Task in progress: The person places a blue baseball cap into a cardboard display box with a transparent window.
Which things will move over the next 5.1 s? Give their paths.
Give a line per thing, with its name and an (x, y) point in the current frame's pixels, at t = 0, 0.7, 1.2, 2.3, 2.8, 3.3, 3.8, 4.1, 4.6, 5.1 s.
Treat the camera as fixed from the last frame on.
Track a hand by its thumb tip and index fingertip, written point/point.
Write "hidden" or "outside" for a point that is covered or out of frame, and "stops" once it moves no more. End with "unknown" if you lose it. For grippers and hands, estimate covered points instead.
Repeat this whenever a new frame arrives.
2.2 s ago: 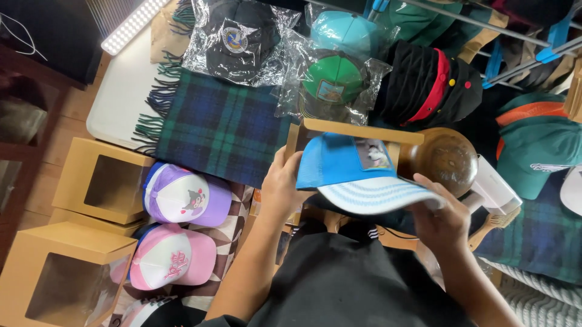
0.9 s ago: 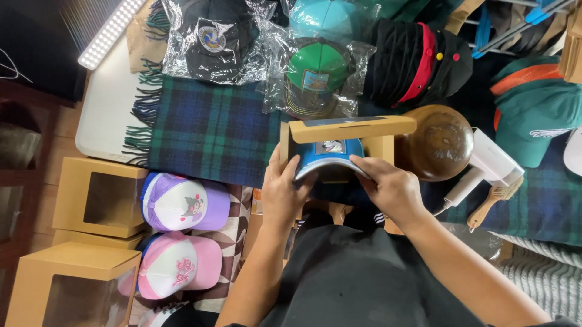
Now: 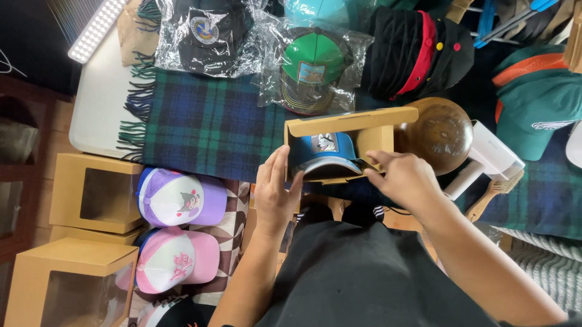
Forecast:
cardboard display box with clear window: (344, 145) (340, 148) (343, 142) (336, 137) (310, 150) (315, 162) (302, 157) (306, 156) (312, 162) (311, 171)
left hand: (298, 169)/(288, 146) (297, 168)/(304, 158) (299, 157)/(292, 133) (298, 152)/(276, 126) (278, 184)/(259, 166) (287, 203)/(284, 205) (349, 188)/(338, 159) (349, 155)/(349, 140) (357, 145)/(356, 132) (359, 145)/(354, 126)
right hand: (368, 172)/(372, 159) (360, 139)/(367, 142) (347, 151)/(342, 149) (363, 150)/(379, 149) (356, 171)/(363, 149) (359, 202)/(366, 165) (349, 192)/(337, 184) (354, 193)/(343, 186) (366, 197)/(354, 188) (367, 203)/(352, 193)

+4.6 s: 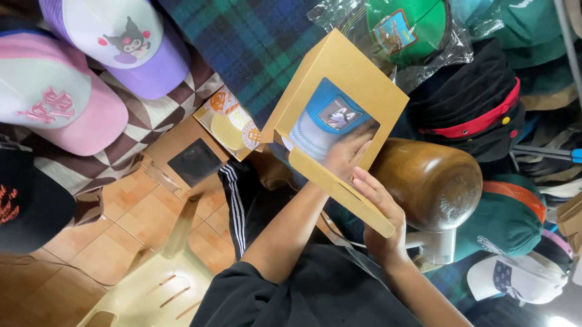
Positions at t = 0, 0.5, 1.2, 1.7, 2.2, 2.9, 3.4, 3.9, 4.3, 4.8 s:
blue baseball cap with white brim and husky patch: (326, 124) (318, 124) (313, 129) (312, 133) (328, 112) stops
cardboard display box with clear window: (335, 120) (328, 127) (326, 125) (325, 130) (320, 133) (320, 123) (308, 118) (311, 119) (308, 116) (304, 111)
left hand: (375, 143)/(383, 129) (373, 145)/(383, 123) (321, 165)/(318, 147) (284, 172)/(294, 168) (208, 159)/(215, 150) (258, 130)/(261, 125) (249, 99)/(251, 99) (253, 130)/(267, 97) (242, 101)/(252, 116) (254, 133)/(251, 119)
right hand: (361, 201)/(353, 182) (361, 207)/(349, 185) (351, 198)/(341, 181) (345, 207)/(338, 189) (342, 205)/(333, 192) (326, 183)/(330, 173) (327, 179)/(333, 175) (322, 174)/(332, 180) (326, 178)/(329, 183) (310, 179)/(317, 177)

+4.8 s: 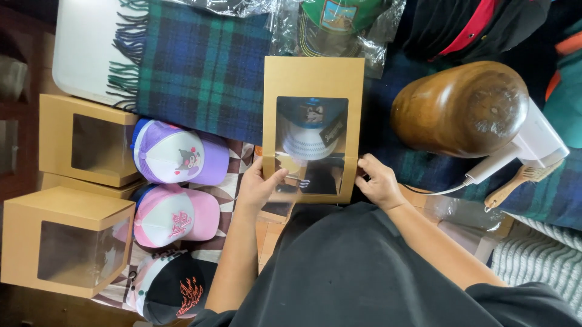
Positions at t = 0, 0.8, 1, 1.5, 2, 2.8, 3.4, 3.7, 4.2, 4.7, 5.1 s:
blue baseball cap with white brim and husky patch: (311, 125) (306, 137) (307, 143) (309, 152) (303, 154) (306, 153) (304, 147) stops
left hand: (288, 171)/(280, 162) (300, 169)/(302, 158) (302, 172)/(304, 159) (301, 174)/(296, 164) (304, 185)/(299, 172) (293, 178)/(294, 169) (300, 165)/(300, 155) (300, 165)/(300, 156) (301, 164)/(301, 155) (299, 163)/(300, 154) (300, 162)/(293, 153)
right hand: (352, 172)/(355, 169) (338, 107)/(344, 73) (343, 115)/(347, 84) (340, 121)/(346, 93) (342, 121)/(334, 97) (340, 179)/(314, 161) (336, 177)/(315, 161) (336, 179)/(315, 162) (335, 178)/(315, 161) (336, 177)/(316, 161) (342, 200)/(313, 165)

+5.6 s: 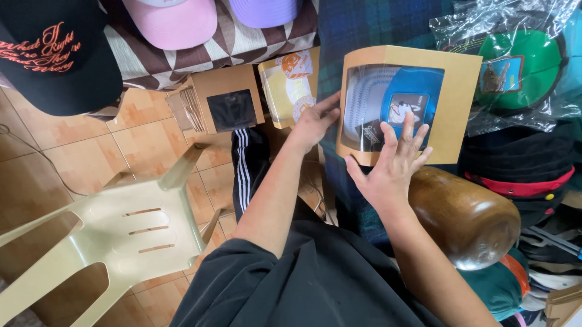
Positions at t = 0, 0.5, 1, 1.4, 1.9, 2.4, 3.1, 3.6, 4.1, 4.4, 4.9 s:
blue baseball cap with white brim and husky patch: (396, 102) (409, 106) (424, 113) (434, 117) (434, 116) (437, 117) (438, 119) (419, 115) (404, 119) stops
cardboard display box with clear window: (408, 104) (417, 111) (426, 117) (434, 120) (433, 120) (434, 120) (432, 118) (424, 114) (413, 118) (411, 114) (413, 112)
left hand: (340, 110)/(341, 93) (351, 124)/(353, 116) (367, 130)/(363, 104) (381, 139)/(378, 109) (379, 129)/(378, 119) (384, 135)/(387, 118) (371, 138)/(378, 104) (349, 109)/(349, 79) (336, 91)/(338, 82) (340, 87)/(335, 78) (346, 130)/(347, 120)
right hand: (346, 157)/(382, 124) (381, 167)/(414, 127) (411, 170)/(439, 132) (438, 172)/(468, 136) (441, 171)/(454, 140) (448, 169)/(415, 144) (418, 164)/(417, 140) (420, 153)/(426, 133) (461, 126)/(485, 107) stops

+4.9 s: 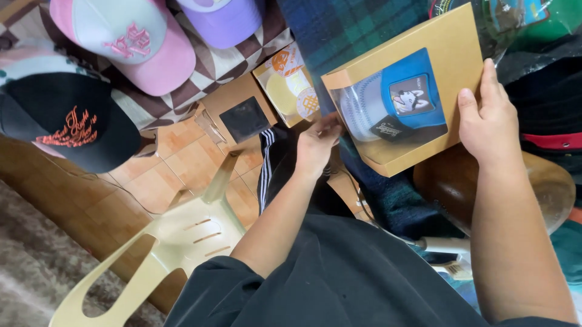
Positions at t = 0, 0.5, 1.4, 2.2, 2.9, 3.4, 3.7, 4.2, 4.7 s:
blue baseball cap with white brim and husky patch: (394, 100) (387, 100) (393, 105) (395, 100) (388, 101) (387, 99) (389, 98) (400, 99) (403, 92)
cardboard display box with clear window: (406, 91) (402, 93) (399, 103) (401, 99) (396, 99) (395, 98) (397, 97) (407, 101) (409, 93)
left hand: (339, 127)/(340, 115) (332, 124)/(329, 110) (334, 129)/(333, 109) (339, 129)/(333, 109) (329, 121)/(328, 113) (330, 117)/(326, 110) (331, 115)/(323, 104) (340, 117)/(339, 103) (347, 110)/(342, 101)
right hand: (466, 91)/(491, 60) (472, 90)/(477, 60) (469, 97)/(468, 68) (471, 95)/(467, 67) (467, 98)/(464, 70) (466, 99)/(467, 69) (458, 95)/(461, 76) (378, 149)/(403, 94) (384, 139)/(400, 83)

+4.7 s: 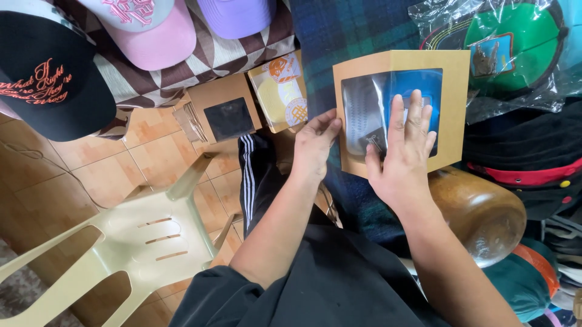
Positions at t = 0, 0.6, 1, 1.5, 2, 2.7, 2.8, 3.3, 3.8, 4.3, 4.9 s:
blue baseball cap with white brim and husky patch: (396, 109) (408, 113) (410, 113) (405, 116) (391, 119) (357, 131) (356, 132) (356, 133) (350, 137) (400, 229) outside
cardboard display box with clear window: (401, 111) (410, 115) (410, 116) (405, 119) (399, 121) (370, 131) (369, 132) (367, 135) (363, 141) (418, 200) outside
left hand: (341, 119)/(336, 111) (353, 142)/(346, 109) (351, 140)/(347, 108) (347, 133)/(344, 121) (337, 127)/(338, 120) (304, 126)/(316, 126) (303, 126)/(314, 126) (298, 119)/(306, 119) (294, 122)/(302, 122) (329, 159)/(356, 180) outside/(559, 262)
right hand: (373, 149)/(397, 96) (398, 149)/(429, 95) (395, 150)/(427, 96) (388, 155)/(419, 101) (367, 163)/(389, 112) (401, 118)/(418, 97) (403, 116)/(415, 97) (408, 113)/(408, 107) (410, 128)/(414, 110) (455, 238)/(453, 185) outside/(485, 317)

